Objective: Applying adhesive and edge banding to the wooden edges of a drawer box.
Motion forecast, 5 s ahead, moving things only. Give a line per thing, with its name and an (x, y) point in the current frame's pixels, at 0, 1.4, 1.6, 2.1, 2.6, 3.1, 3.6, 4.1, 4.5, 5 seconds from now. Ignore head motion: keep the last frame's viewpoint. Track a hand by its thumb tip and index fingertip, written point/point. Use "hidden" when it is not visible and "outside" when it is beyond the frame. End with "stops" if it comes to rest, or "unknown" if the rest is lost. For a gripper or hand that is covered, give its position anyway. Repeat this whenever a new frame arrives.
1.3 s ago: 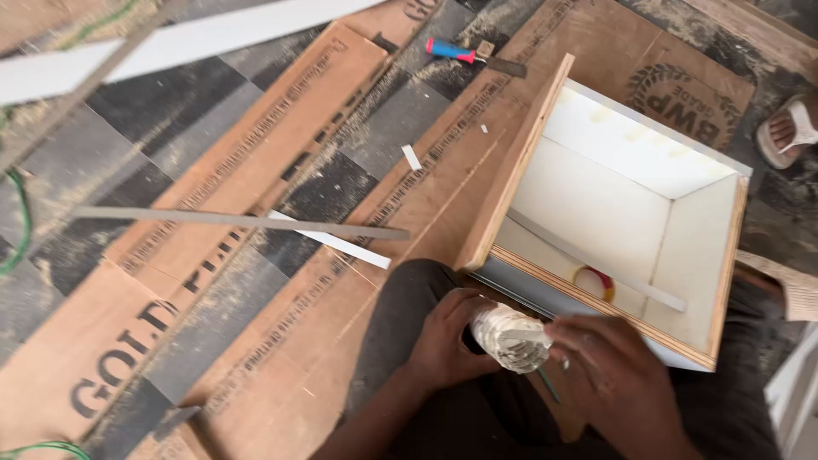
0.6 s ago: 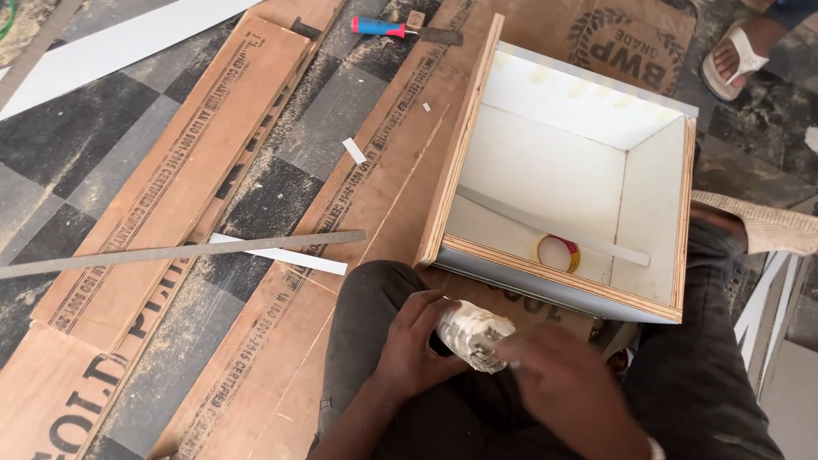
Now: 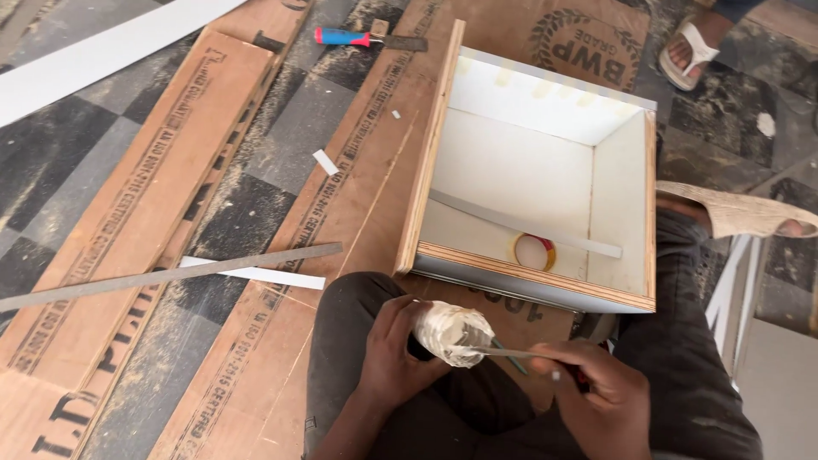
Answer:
plastic cup of white adhesive: (452, 333) (462, 336) (459, 333) (369, 232) (374, 232) (376, 236) (385, 234) stops
short grey glue spreader strip: (509, 353) (505, 362) (510, 348) (460, 268) (452, 263) (497, 288) (548, 281) (608, 303) (655, 314) (687, 325)
left hand: (454, 359)/(430, 306) (458, 358)/(438, 305) (455, 357)/(434, 303) (401, 246)/(354, 226) (403, 248)/(358, 225) (406, 250)/(361, 225) (415, 251)/(372, 224) stops
right hand: (538, 370)/(534, 352) (503, 386)/(514, 360) (525, 365)/(523, 349) (474, 286)/(476, 267) (470, 287)/(468, 269) (511, 310)/(508, 282) (561, 308)/(566, 288) (614, 328)/(621, 311) (653, 339)/(662, 325) (687, 345)/(695, 335)

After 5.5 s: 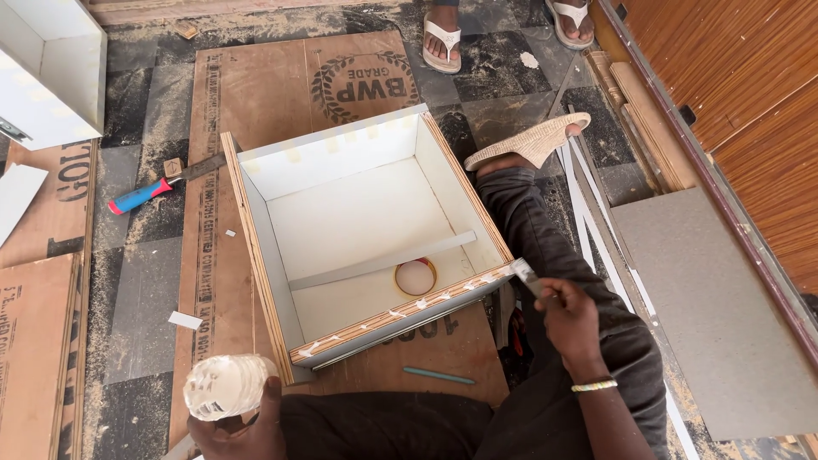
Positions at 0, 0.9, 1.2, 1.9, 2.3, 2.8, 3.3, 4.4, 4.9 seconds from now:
short grey glue spreader strip: (530, 279) (519, 286) (504, 291) (540, 265) (520, 287) (508, 290) (521, 280) (518, 279) (542, 268)
left hand: (272, 376)/(210, 378) (273, 372)/(214, 374) (276, 372)/(214, 371) (274, 375)/(215, 371) (275, 375)/(211, 372) (273, 375)/(211, 372) (272, 376)/(210, 370) (274, 372)/(218, 361) (273, 384)/(215, 371)
right hand: (543, 297)/(538, 285) (525, 299)/(523, 283) (512, 318)/(509, 298) (543, 287)/(545, 266) (525, 304)/(516, 281) (527, 315)/(517, 279) (522, 306)/(522, 275) (531, 305)/(523, 272) (545, 296)/(545, 265)

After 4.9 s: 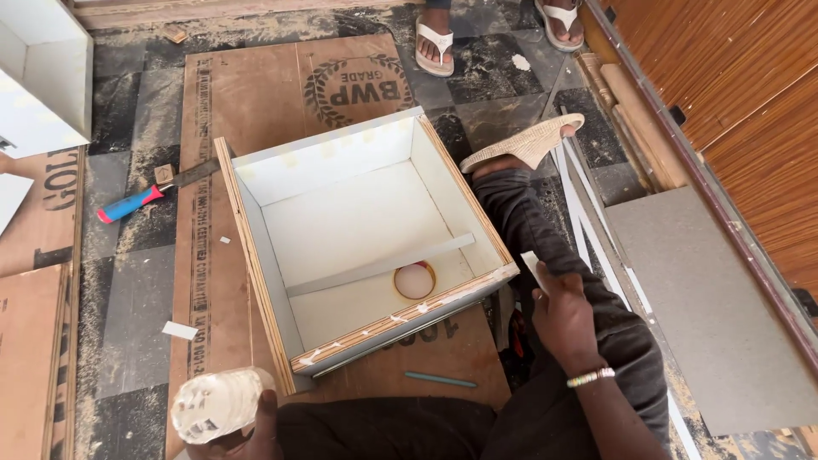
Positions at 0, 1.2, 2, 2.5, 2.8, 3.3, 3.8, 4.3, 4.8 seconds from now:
short grey glue spreader strip: (537, 270) (515, 279) (441, 307) (472, 292) (442, 302) (508, 295) (540, 277) (405, 329) (398, 345)
left hand: (269, 394)/(209, 382) (265, 393)/(198, 392) (258, 396)/(189, 401) (259, 397)/(189, 402) (258, 400)/(188, 403) (274, 398)/(224, 386) (271, 398)/(222, 382) (255, 400)/(184, 405) (256, 400)/(190, 403)
right hand: (540, 297)/(539, 267) (517, 320)/(513, 299) (448, 338)/(446, 304) (488, 323)/(473, 284) (449, 341)/(442, 305) (517, 325)/(508, 284) (540, 302)/(541, 273) (415, 363)/(408, 319) (414, 390)/(405, 344)

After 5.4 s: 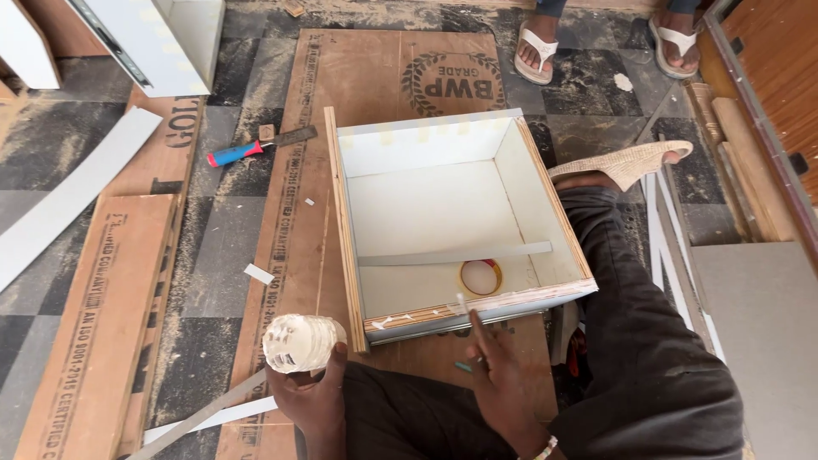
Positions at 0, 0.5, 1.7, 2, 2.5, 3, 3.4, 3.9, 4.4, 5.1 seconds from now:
short grey glue spreader strip: (467, 310) (520, 308) (556, 292) (475, 314) (428, 328) (406, 332) (390, 332) (413, 334) (384, 330) (375, 330)
right hand: (467, 352)/(474, 310) (529, 354)/(527, 304) (557, 333)/(563, 288) (476, 359)/(481, 309) (432, 371)/(437, 325) (416, 374)/(409, 323) (401, 367)/(395, 326) (434, 374)/(417, 330) (427, 347)/(380, 324) (419, 329)/(376, 319)

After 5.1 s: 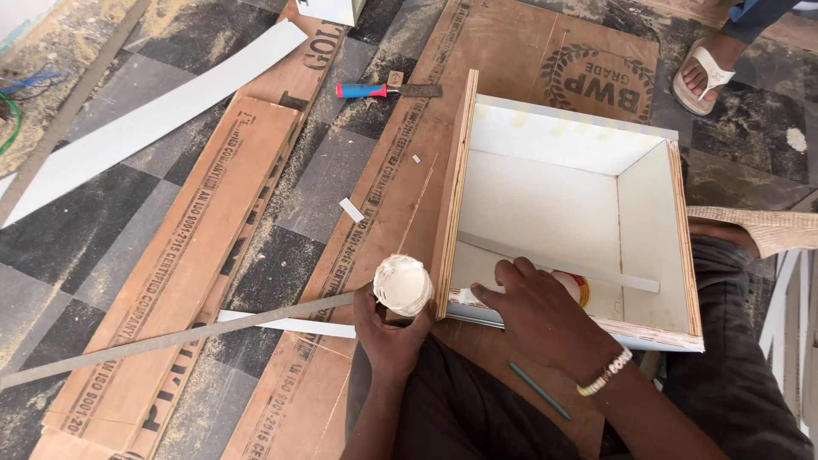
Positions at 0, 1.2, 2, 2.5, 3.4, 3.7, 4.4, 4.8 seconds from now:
short grey glue spreader strip: (472, 298) (505, 304) (466, 305) (462, 310) (479, 308) (522, 314) (500, 315) (514, 315)
right hand: (517, 313)/(476, 288) (518, 329)/(511, 303) (471, 351)/(466, 307) (455, 344)/(461, 307) (477, 348)/(481, 306) (512, 348)/(520, 307) (496, 345)/(504, 312) (507, 344)/(514, 312)

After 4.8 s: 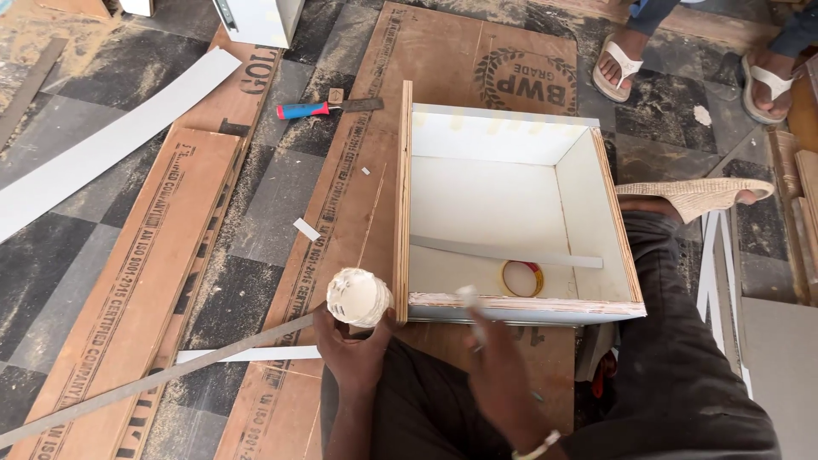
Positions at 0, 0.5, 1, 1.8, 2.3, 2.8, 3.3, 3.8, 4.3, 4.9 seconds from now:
short grey glue spreader strip: (473, 312) (510, 309) (453, 310) (492, 314) (454, 322) (435, 320) (423, 325) (461, 331) (498, 307) (520, 313)
right hand: (470, 341)/(473, 309) (502, 340)/(507, 315) (450, 344)/(450, 307) (503, 338)/(500, 314) (453, 342)/(451, 319) (441, 343)/(440, 319) (433, 349)/(427, 323) (464, 361)/(464, 327) (493, 349)/(501, 312) (532, 359)/(532, 316)

